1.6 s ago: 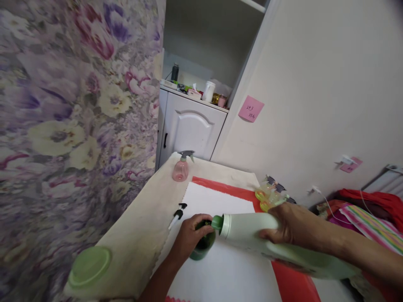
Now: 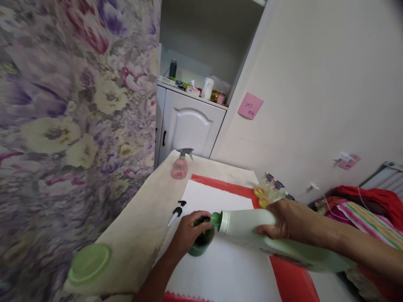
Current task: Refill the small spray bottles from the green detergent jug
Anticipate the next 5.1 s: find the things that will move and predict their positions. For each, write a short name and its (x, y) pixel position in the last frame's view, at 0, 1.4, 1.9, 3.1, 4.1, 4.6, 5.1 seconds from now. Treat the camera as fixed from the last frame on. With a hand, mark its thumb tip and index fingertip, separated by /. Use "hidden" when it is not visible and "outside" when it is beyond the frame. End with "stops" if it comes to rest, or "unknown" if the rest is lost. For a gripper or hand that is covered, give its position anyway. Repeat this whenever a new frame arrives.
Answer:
pale green detergent jug: (278, 238) (277, 237) (278, 238) (277, 240) (227, 195) (222, 193) (222, 190)
left hand: (210, 224)/(213, 219) (210, 224)/(212, 218) (210, 224)/(212, 218) (210, 224)/(212, 218) (208, 231)/(212, 221) (205, 220)/(209, 217) (174, 212)/(177, 210)
right hand: (259, 229)/(274, 228) (258, 230)/(274, 227) (257, 229)/(273, 226) (259, 230)/(274, 230) (250, 188)/(243, 204) (242, 195)/(237, 201) (206, 252)/(215, 228)

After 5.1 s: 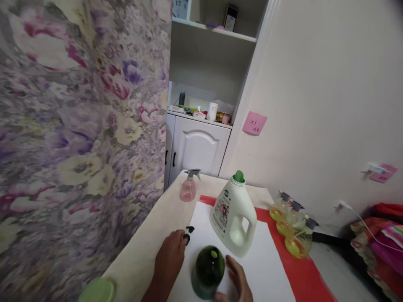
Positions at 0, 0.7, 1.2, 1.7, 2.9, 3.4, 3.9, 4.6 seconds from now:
dark green round bottle: (208, 271) (209, 269) (207, 269) (211, 269) outside outside outside outside
black pump head with white tube: (187, 237) (187, 233) (190, 226) (219, 244) (255, 283) (279, 283) (286, 290) (290, 298)
left hand: (184, 239)/(188, 237) (189, 235)/(188, 236) (193, 231)/(191, 219) (219, 253)/(217, 241) (264, 289)/(246, 279) (279, 296)/(268, 273) outside/(277, 279) outside/(282, 292)
right hand: (219, 292)/(229, 260) (208, 293)/(220, 253) (210, 294)/(220, 254) (208, 295)/(220, 253) outside/(256, 281) outside/(262, 282) outside/(265, 286) outside/(264, 287)

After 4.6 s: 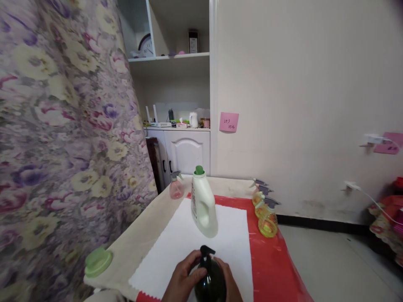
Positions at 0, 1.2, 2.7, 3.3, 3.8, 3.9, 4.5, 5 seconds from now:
left hand: (207, 267)/(210, 255) (212, 269)/(212, 259) (213, 277)/(213, 262) (214, 278)/(215, 268) (214, 278)/(214, 262) (214, 276)/(213, 264) stops

